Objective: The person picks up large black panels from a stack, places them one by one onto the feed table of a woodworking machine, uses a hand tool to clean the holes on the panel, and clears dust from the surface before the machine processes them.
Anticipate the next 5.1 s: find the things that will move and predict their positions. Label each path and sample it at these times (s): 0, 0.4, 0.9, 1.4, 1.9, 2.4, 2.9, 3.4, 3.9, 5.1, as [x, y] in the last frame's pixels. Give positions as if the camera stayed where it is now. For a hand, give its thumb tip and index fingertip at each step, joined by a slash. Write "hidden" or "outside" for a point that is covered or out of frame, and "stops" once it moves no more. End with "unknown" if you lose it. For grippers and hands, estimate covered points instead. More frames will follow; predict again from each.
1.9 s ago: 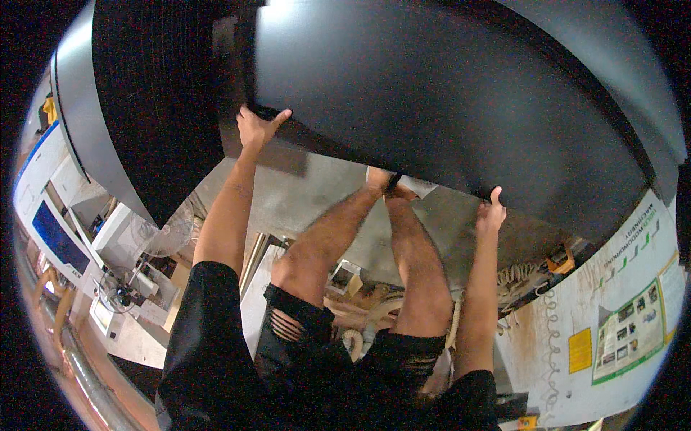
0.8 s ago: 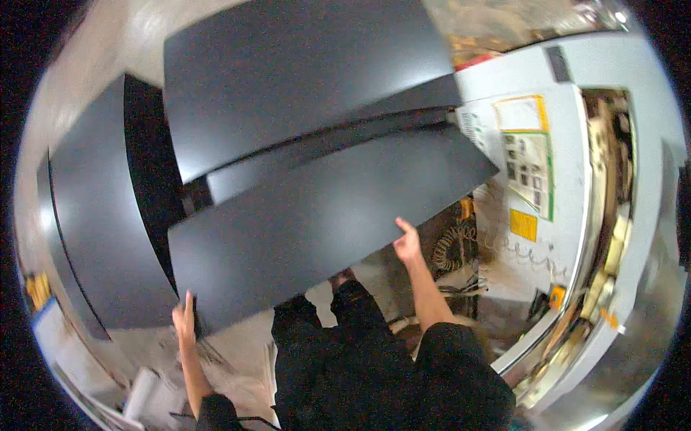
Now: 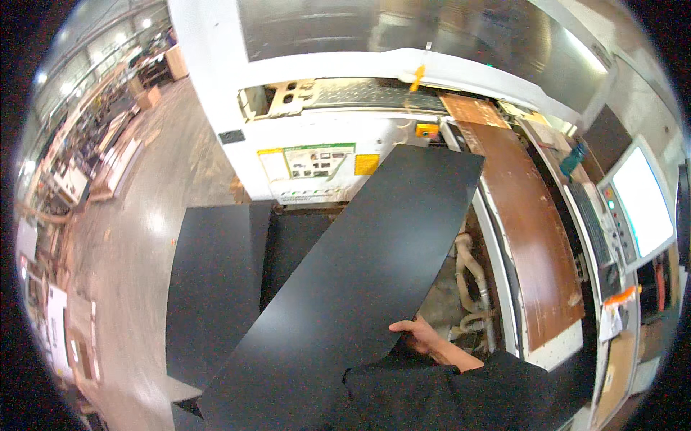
large black panel: [345, 286] [376, 240] [380, 197] [387, 173] [453, 188] [518, 215] [519, 212] [521, 192] [516, 187] [519, 195]
left hand: outside [235, 413]/[240, 419] [307, 347]/[296, 361] [357, 282]/[362, 296] [481, 373]/[487, 369] [514, 288]/[512, 290] [501, 256]/[495, 267] [476, 164]/[471, 162] [459, 152]/[450, 135] [467, 158]/[458, 136]
right hand: [392, 326]/[391, 315] [437, 272]/[434, 266] [460, 189]/[456, 189] [429, 224]/[416, 225] [442, 310]/[437, 296] [542, 338]/[547, 323] [551, 336]/[555, 325] [555, 342]/[564, 343] [503, 318]/[523, 324] [510, 357]/[525, 372]

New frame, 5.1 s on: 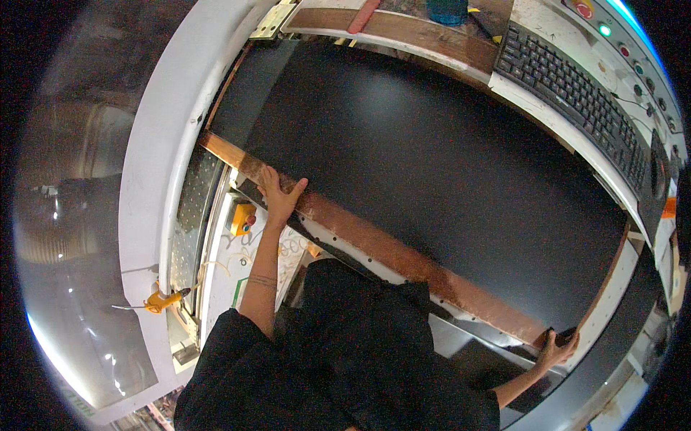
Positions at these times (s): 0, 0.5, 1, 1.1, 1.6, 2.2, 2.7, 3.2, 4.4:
large black panel: [421, 162] [431, 157] [417, 159] [420, 165] [417, 154] [464, 146] stops
yellow air blow gun with coiled hose: [158, 302] [158, 302] [158, 302] [158, 302] [158, 302] [158, 302] [132, 294] hidden outside
left hand: [306, 182]/[268, 164] [295, 182]/[262, 165] [290, 174]/[257, 159] [289, 172]/[256, 158] [295, 173]/[261, 158] [277, 184]/[278, 170] [111, 309]/[114, 300] [130, 308]/[118, 294] outside
right hand: [552, 330]/[577, 330] [548, 330]/[575, 327] [543, 325]/[571, 324] [547, 322]/[573, 319] [557, 327]/[574, 320] [532, 321]/[547, 328] [404, 350]/[417, 348] [417, 379]/[430, 374] outside

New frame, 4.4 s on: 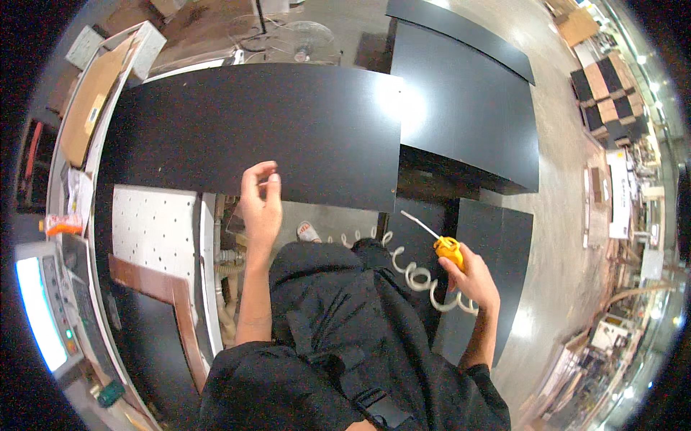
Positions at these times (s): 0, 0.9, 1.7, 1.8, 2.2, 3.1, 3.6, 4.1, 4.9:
large black panel: [254, 129] [254, 129] [254, 129] [254, 129] [254, 129] [270, 124] [240, 117] [195, 126] [148, 146]
yellow air blow gun with coiled hose: [449, 251] [424, 190] [421, 85] [421, 86] [431, 98] [507, 176] [376, 199] [285, 144] [225, 144]
left hand: [274, 176]/[274, 166] [387, 216]/[378, 169] [391, 211]/[372, 178] [391, 210]/[372, 177] [366, 200]/[326, 184] [339, 173]/[331, 178] [256, 178]/[262, 178] [246, 167]/[254, 167] [297, 178]/[304, 178]
right hand: [446, 256]/[455, 254] [441, 190]/[446, 171] [435, 90]/[441, 80] [434, 91]/[440, 81] [444, 99]/[448, 91] [508, 184]/[502, 177] [371, 208]/[375, 188] [266, 158]/[258, 130] [206, 145]/[212, 132]

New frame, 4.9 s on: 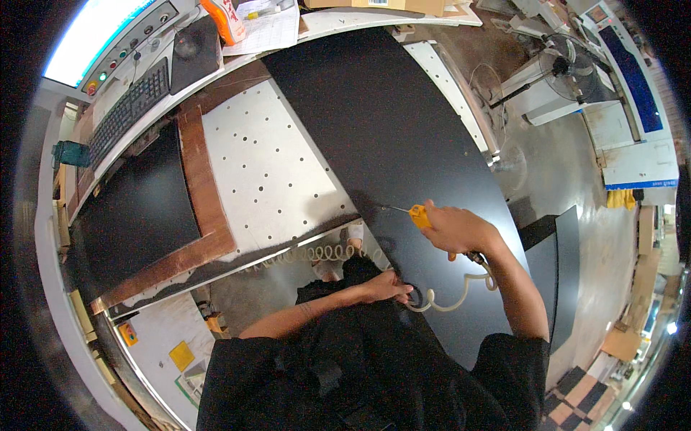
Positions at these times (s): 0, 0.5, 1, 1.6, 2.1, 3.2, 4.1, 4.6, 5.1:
large black panel: [416, 178] [417, 182] [418, 180] [430, 163] stops
yellow air blow gun with coiled hose: [421, 218] [496, 169] [494, 162] [342, 193] [248, 278] [178, 293] [130, 325] [117, 361] [106, 390]
left hand: [412, 287]/[412, 288] [415, 285]/[414, 285] [412, 276]/[407, 284] [406, 240]/[407, 231] [311, 262]/[315, 258] [204, 316]/[204, 305] [153, 324]/[142, 328] [124, 358]/[129, 353] [106, 388]/[110, 393]
right hand: [427, 227]/[436, 217] [487, 178]/[495, 180] [485, 161]/[489, 161] [347, 184]/[342, 189] [257, 275]/[259, 277] [180, 282]/[186, 282] [135, 320]/[139, 321] [134, 288]/[137, 292] [140, 257]/[141, 254]

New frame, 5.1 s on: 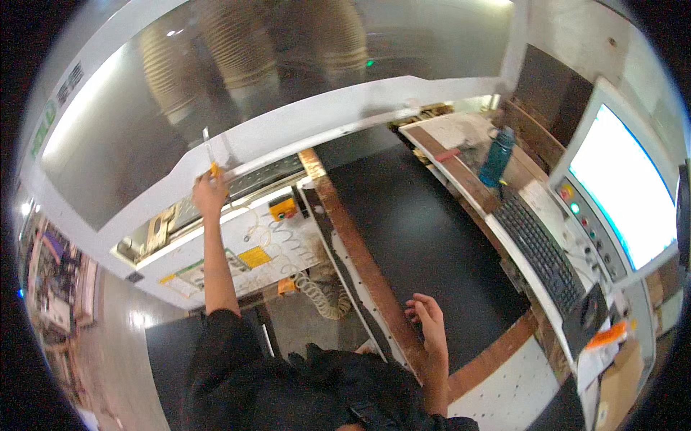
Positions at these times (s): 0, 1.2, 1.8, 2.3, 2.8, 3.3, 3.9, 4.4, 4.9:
yellow air blow gun with coiled hose: [214, 172] [218, 203] stops
left hand: [217, 174]/[209, 174] [372, 416]/[373, 411] outside [402, 429]/[404, 425] [406, 428]/[409, 426] [411, 429]/[413, 427] [429, 424]/[426, 423] [439, 421]/[426, 418] [436, 403]/[424, 402]
right hand: [417, 302]/[414, 296] outside outside outside outside outside outside/[430, 430] outside/[439, 426] [422, 423]/[441, 412]

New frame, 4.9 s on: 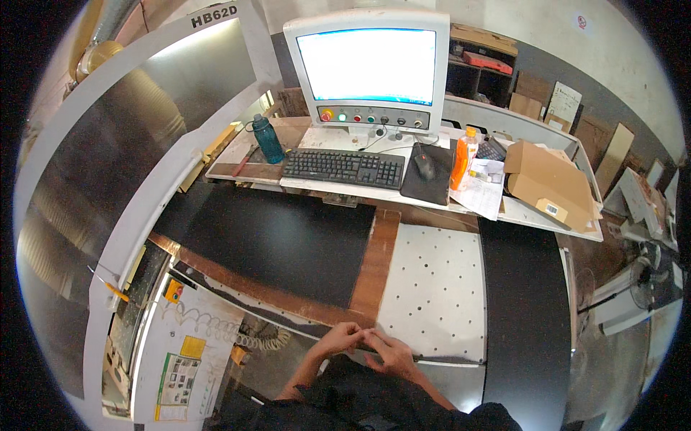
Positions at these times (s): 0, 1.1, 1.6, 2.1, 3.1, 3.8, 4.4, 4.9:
large black panel: [527, 345] [527, 345] [523, 341] [531, 365] [503, 408] outside [464, 427] outside
left hand: [367, 332]/[362, 339] [424, 355]/[423, 342] [424, 355]/[426, 342] [428, 376]/[432, 363] [458, 331]/[460, 323] [489, 292]/[484, 275] [506, 219]/[491, 206] [527, 233]/[510, 224]
right hand: [370, 354]/[369, 333] [471, 335]/[476, 327] [540, 400]/[550, 403] outside outside outside outside outside

